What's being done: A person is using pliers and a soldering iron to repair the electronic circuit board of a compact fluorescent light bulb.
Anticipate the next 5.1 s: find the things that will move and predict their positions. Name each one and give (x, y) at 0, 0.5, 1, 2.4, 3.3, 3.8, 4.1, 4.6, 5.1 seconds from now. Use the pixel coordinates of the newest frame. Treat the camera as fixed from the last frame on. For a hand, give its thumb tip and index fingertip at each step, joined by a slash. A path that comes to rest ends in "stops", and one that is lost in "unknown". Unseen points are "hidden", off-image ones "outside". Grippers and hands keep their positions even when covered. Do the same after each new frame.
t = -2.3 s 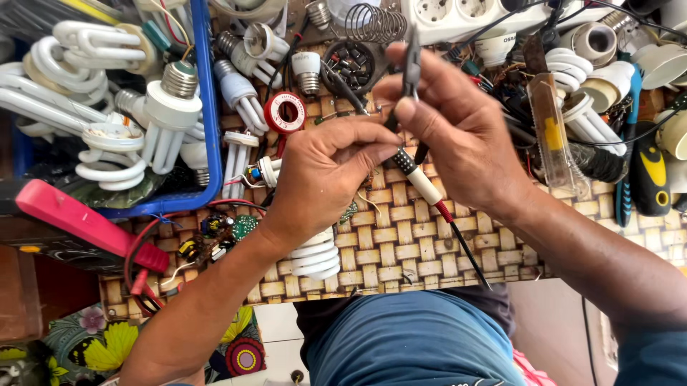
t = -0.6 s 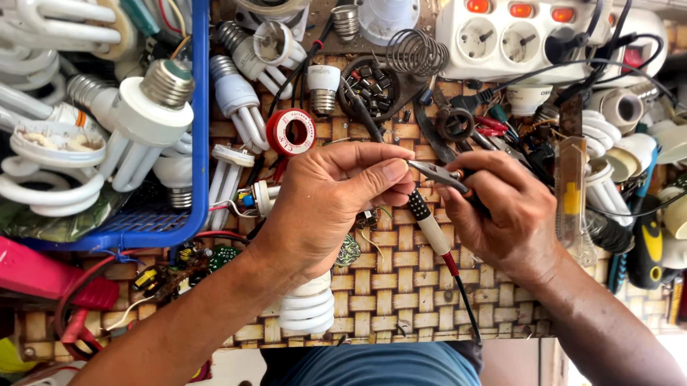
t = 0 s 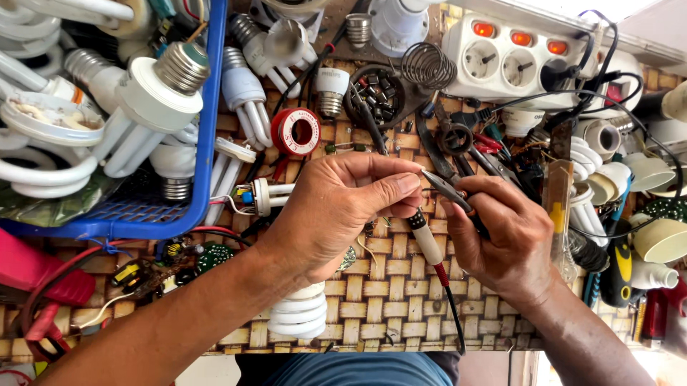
right hand: (455, 204)/(472, 224) (456, 198)/(452, 195) (456, 202)/(459, 195) (450, 205)/(454, 212) (461, 198)/(457, 202) (452, 215)/(443, 241) (445, 220)/(432, 237) (444, 214)/(454, 230) (442, 214)/(441, 222)

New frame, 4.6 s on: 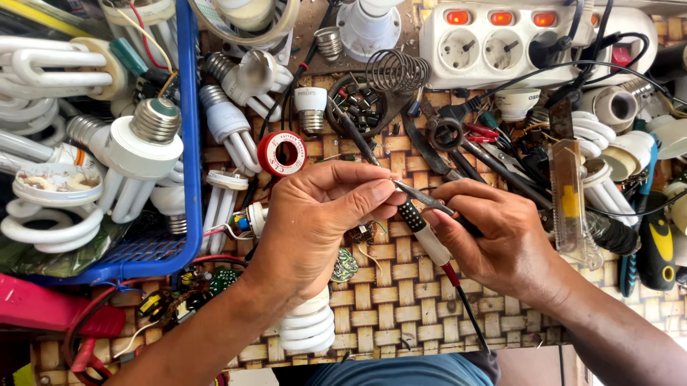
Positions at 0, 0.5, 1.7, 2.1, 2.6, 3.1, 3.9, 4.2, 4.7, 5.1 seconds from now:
black-handled pliers: (434, 204) (432, 201) (433, 201) (426, 210) (424, 209) (420, 210) (420, 214) (418, 216) (417, 210) (420, 204)
right hand: (431, 215)/(447, 229) (429, 215)/(434, 222) (431, 212)/(454, 233) (435, 223)/(418, 246) (436, 223)/(438, 259) (434, 224)/(431, 260) (432, 226)/(439, 264) (428, 226)/(435, 269) (427, 224)/(436, 263) (433, 221)/(443, 259)

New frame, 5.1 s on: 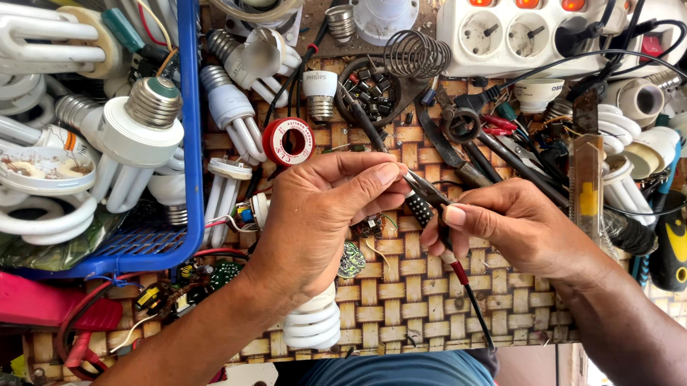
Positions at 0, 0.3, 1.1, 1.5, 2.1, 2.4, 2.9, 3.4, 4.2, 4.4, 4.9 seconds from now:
black-handled pliers: (434, 196) (433, 197) (431, 207) (437, 200) (478, 163) (474, 159) (475, 165) (454, 172) (464, 169) stops
round circuit board with yellow transformer: (350, 259) (350, 259) (350, 259) (350, 259) (350, 259) (350, 259) (350, 259) (350, 259) (350, 259) (360, 255) (383, 250)
left hand: (392, 170)/(397, 164) (394, 171)/(401, 165) (396, 179)/(396, 172) (395, 176)/(395, 167) (382, 156)/(380, 140) (393, 143)/(406, 136) (381, 110)/(392, 109) (375, 155)/(377, 160) (376, 197)/(374, 190) (382, 194)/(380, 193) (404, 191)/(404, 178)
right hand: (447, 215)/(455, 255) (444, 214)/(434, 246) (444, 223)/(449, 265) (450, 217)/(452, 256) (486, 185)/(475, 211) (477, 182)/(509, 192) (475, 182)/(504, 197) (444, 196)/(486, 186) (359, 283)/(362, 269) (373, 267)/(373, 261) (413, 251)/(411, 262)

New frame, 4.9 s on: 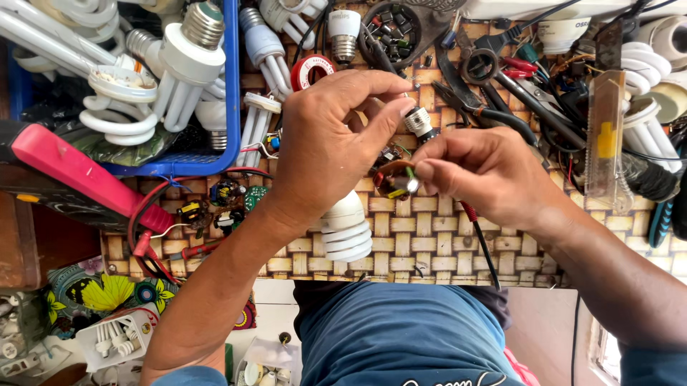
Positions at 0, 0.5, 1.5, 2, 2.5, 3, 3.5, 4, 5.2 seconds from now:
round circuit board with yellow transformer: (395, 179) (423, 154) (364, 75) (328, 48) (418, 78) (429, 90) (430, 100) (451, 127) (453, 139)
white spiral fluorescent bulb: (345, 225) (345, 225) (368, 203) (390, 159) (565, 71) (570, 64) (596, 43) stops
left hand: (409, 102)/(409, 88) (426, 112)/(441, 120) (384, 101)/(356, 33) (354, 79)/(316, 33) (434, 108)/(426, 58) (443, 116)/(445, 68) (435, 125)/(447, 67) (457, 153)/(469, 89) (450, 139)/(476, 99)
right hand: (419, 168)/(418, 183) (447, 141)/(443, 153) (368, 243)/(354, 213) (396, 199)/(378, 139) (540, 116)/(551, 57) (568, 113)/(541, 59) (512, 86)/(543, 39) (503, 114)/(503, 98) (512, 106)/(513, 99)

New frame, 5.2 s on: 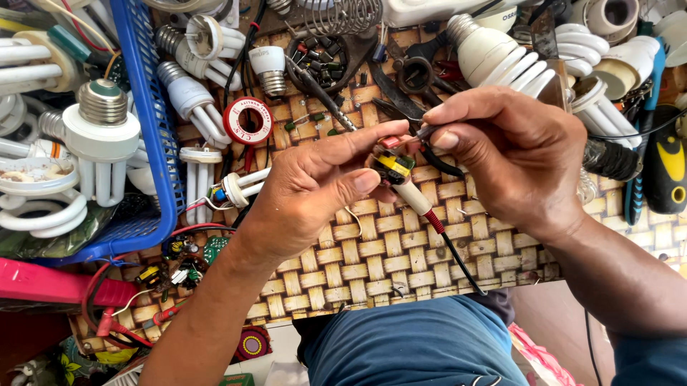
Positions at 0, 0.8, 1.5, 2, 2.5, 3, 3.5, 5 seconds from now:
round circuit board with yellow transformer: (393, 165) (375, 154) (379, 155) (384, 163) (390, 162) (392, 162) (384, 152) (393, 160)
left hand: (376, 179)/(399, 128) (348, 142)/(394, 127) (352, 149)/(391, 130) (371, 174)/(392, 126) (375, 182)/(395, 129) (373, 174)/(396, 127) (391, 175)/(384, 141) (377, 177)/(373, 150)
right hand: (436, 129)/(438, 121) (424, 141)/(426, 130) (399, 183)/(403, 146) (402, 161)/(405, 142) (426, 153)/(423, 130) (434, 145)/(422, 122) (419, 144)/(408, 121) (448, 147)/(426, 122)

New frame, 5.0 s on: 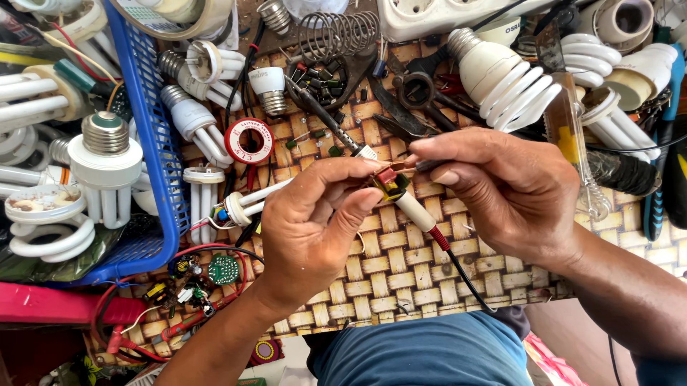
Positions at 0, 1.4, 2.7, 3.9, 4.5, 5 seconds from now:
left hand: (373, 200)/(369, 172) (372, 196)/(374, 162) (384, 212)/(375, 169) (381, 203)/(368, 170) (387, 211)/(361, 175) (397, 230)/(372, 186)
right hand: (444, 171)/(421, 145) (422, 175)/(408, 160) (414, 178)/(407, 179) (422, 177)/(410, 172) (414, 187)/(407, 169) (418, 179)/(409, 166)

